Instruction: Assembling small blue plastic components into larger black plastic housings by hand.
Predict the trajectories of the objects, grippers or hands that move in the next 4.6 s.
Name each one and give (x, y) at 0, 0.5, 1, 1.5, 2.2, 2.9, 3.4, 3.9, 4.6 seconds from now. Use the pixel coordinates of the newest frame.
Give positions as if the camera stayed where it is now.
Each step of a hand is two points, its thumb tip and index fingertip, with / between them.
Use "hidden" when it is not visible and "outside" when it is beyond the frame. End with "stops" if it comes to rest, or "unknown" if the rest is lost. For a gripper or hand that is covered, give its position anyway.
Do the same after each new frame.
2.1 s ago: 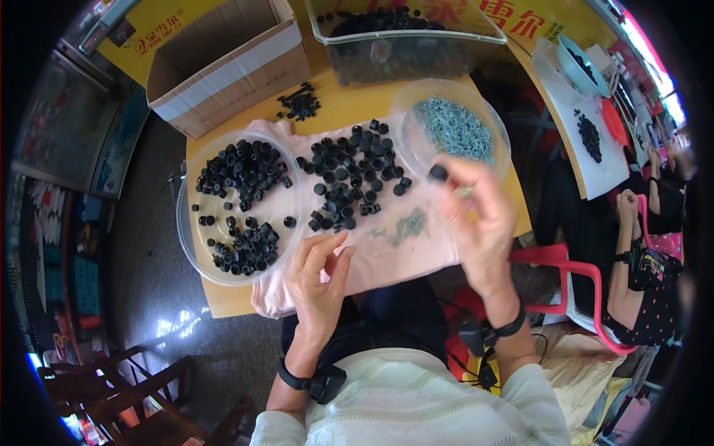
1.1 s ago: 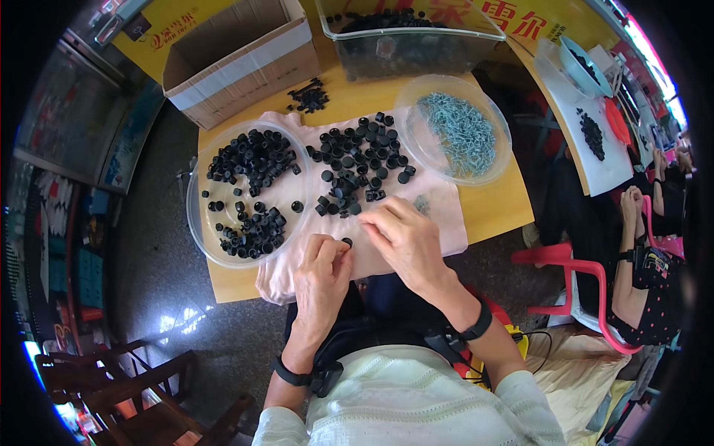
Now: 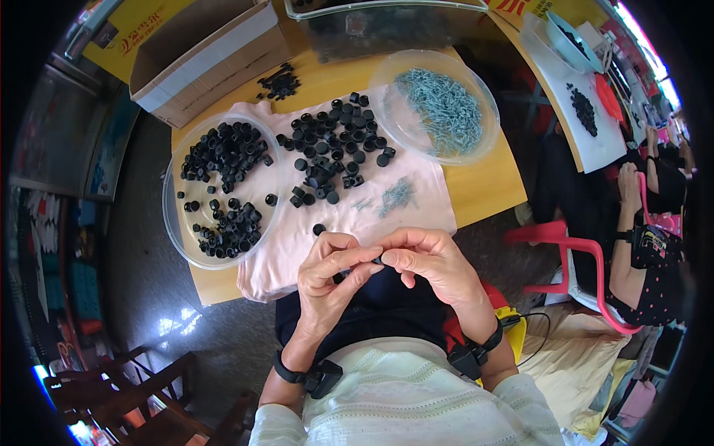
round black plastic housing: (319, 230) (319, 230) (319, 230) (319, 230) (319, 230) (333, 240) (349, 253) (342, 264) (349, 258)
small black plastic insert: (379, 260) (396, 234) (401, 229) (388, 254) (374, 262) (347, 252) (373, 250) (362, 257) (361, 259)
small metal spring: hidden hidden hidden (378, 259) (368, 266) (338, 256) (364, 255) (354, 259) hidden
left hand: (375, 270)/(374, 248) (347, 225)/(348, 210) (362, 236)/(361, 230) (372, 268)/(367, 259) (361, 275)/(359, 263) (342, 251)/(335, 230) (354, 266)/(347, 240) (335, 272)/(335, 248) (341, 268)/(339, 242)
right hand: (390, 256)/(374, 249) (407, 234)/(392, 228) (414, 229)/(393, 222) (399, 256)/(387, 245) (384, 264)/(376, 253) (356, 258)/(349, 239) (382, 257)/(372, 238) (372, 267)/(368, 246) (366, 271)/(368, 250)

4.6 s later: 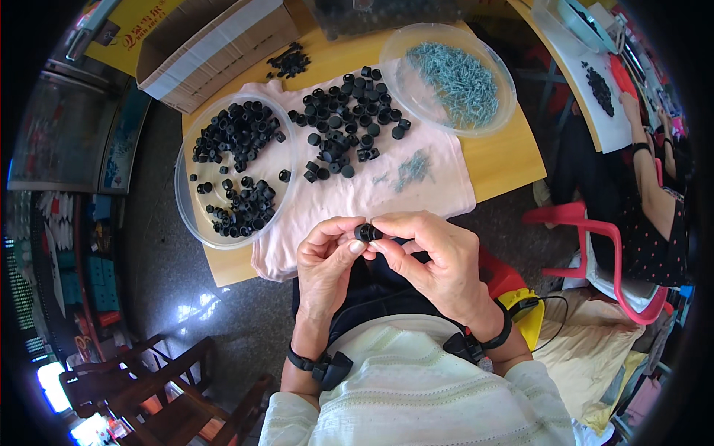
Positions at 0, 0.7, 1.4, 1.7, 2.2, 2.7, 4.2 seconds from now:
round black plastic housing: (364, 232) (370, 228) (377, 218) (376, 204) outside hidden hidden
round black plastic housing: hidden hidden hidden hidden (355, 177) (348, 202) hidden
left hand: (356, 243)/(354, 217) (371, 241)/(365, 216) (378, 234)/(371, 222) (378, 223)/(372, 205) (355, 191)/(348, 174) (354, 212)/(345, 198) (382, 186)/(378, 181)
right hand: (381, 246)/(383, 223) (391, 237)/(383, 213) (390, 231)/(386, 202) (391, 215)/(387, 186) outside (360, 175)/(362, 164) (414, 220)/(416, 208)

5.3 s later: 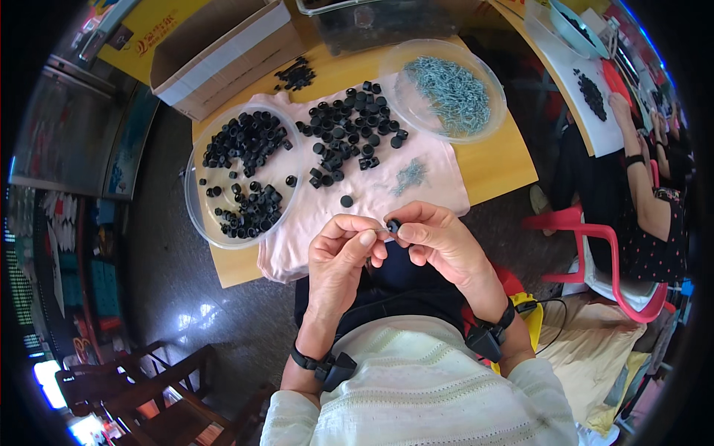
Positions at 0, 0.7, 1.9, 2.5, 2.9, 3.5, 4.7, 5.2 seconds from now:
round black plastic housing: (346, 201) (346, 201) (357, 223) (329, 252) (326, 252) (338, 246) (363, 239) (369, 235)
small black plastic insert: (393, 225) (386, 232) (397, 225) (356, 247) (350, 253) (353, 245) (371, 236) hidden
small metal spring: (382, 230) (380, 238) (386, 229) (344, 249) (338, 254) hidden hidden hidden
left hand: (365, 231)/(370, 227) (370, 243)/(368, 234) (358, 238)/(351, 213) (322, 259)/(324, 241) (320, 261)/(318, 241) (334, 256)/(327, 235) (364, 253)/(355, 232) (366, 252)/(357, 234)
right hand: (404, 230)/(389, 217) (396, 238)/(385, 225) (399, 234)/(393, 215) (368, 253)/(362, 234) (357, 267)/(355, 245) (357, 258)/(361, 239) (381, 251)/(378, 227) (383, 248)/(379, 223)

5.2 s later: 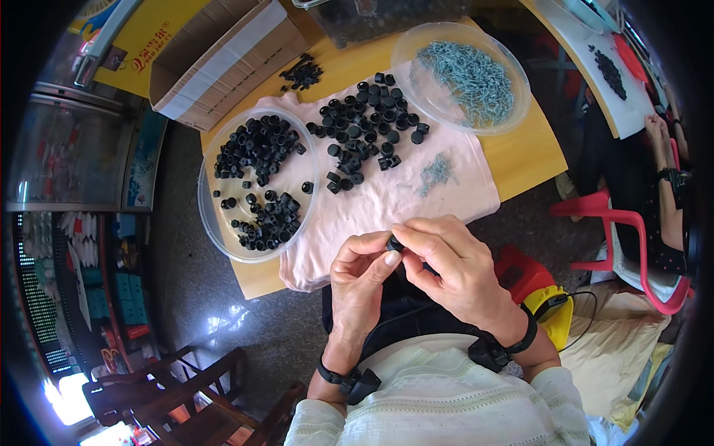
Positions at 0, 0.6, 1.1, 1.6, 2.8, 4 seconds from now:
round black plastic housing: (394, 243) (399, 239) outside hidden hidden hidden
left hand: (391, 260)/(381, 241) (399, 252)/(390, 240) (385, 233)/(358, 188) (382, 231)/(345, 184) (373, 231)/(367, 202) (366, 236)/(363, 219)
right hand: (410, 255)/(404, 231) (411, 250)/(404, 225) outside (360, 161)/(349, 153) (363, 169)/(362, 160) (364, 169)/(361, 154)

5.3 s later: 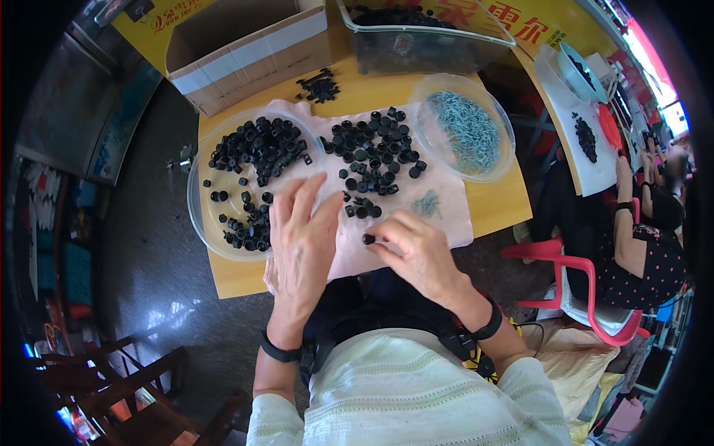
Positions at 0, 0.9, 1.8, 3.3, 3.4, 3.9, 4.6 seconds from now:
small black plastic insert: hidden (341, 165) (392, 291) (436, 234) (436, 228) (422, 240) (405, 256)
small metal spring: hidden hidden hidden hidden hidden (413, 247) (402, 260)
left hand: (335, 210)/(337, 198) (331, 172)/(330, 163) (378, 284)/(399, 278) (380, 223)/(385, 212) (381, 222)/(386, 213) (404, 255)/(404, 246) (396, 265)/(395, 259)
right hand: (378, 246)/(377, 234) (611, 378)/(571, 393) (400, 309)/(398, 285) (442, 242)/(435, 227) (444, 235)/(434, 223) (435, 241)/(420, 234) (411, 261)/(403, 252)

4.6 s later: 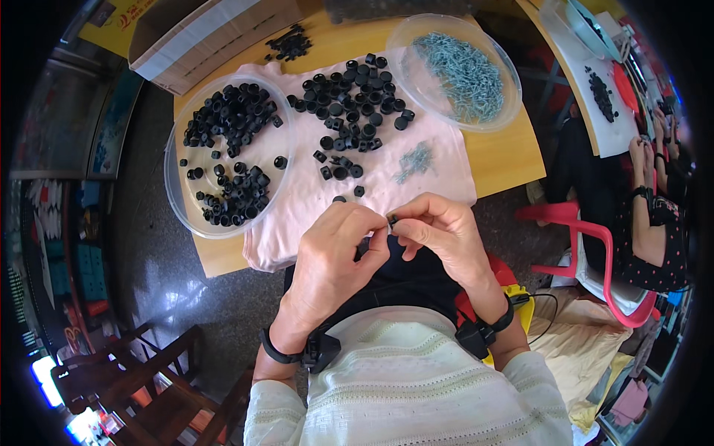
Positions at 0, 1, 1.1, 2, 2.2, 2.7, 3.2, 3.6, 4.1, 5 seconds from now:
round black plastic housing: (339, 200) (339, 204) (342, 206) (367, 231) (367, 231) (355, 228) (339, 232) (337, 231) (344, 231) (353, 235)
small black plastic insert: (393, 221) (391, 215) (392, 215) (396, 230) (394, 232) (390, 231) (375, 229) (357, 232) (355, 232) (361, 235)
small metal spring: (388, 226) (383, 223) (384, 222) (384, 235) (382, 235) (377, 235) (361, 230) (346, 232) hidden hidden
left hand: (381, 232)/(379, 225) (342, 218)/(336, 197) (344, 220)/(338, 198) (361, 244)/(358, 220) (362, 244)/(358, 220) (348, 240)/(347, 218) (327, 240)/(334, 218) (325, 240)/(330, 216) (337, 243)/(339, 215) (343, 245)/(347, 219)
right hand: (399, 227)/(390, 216) (399, 223)/(391, 207) (400, 222)/(391, 207) (404, 242)/(400, 218) (401, 244)/(398, 219) (395, 243)/(392, 219) (383, 244)/(380, 220) (368, 243)/(364, 221) (366, 242)/(360, 220) (373, 245)/(370, 224)

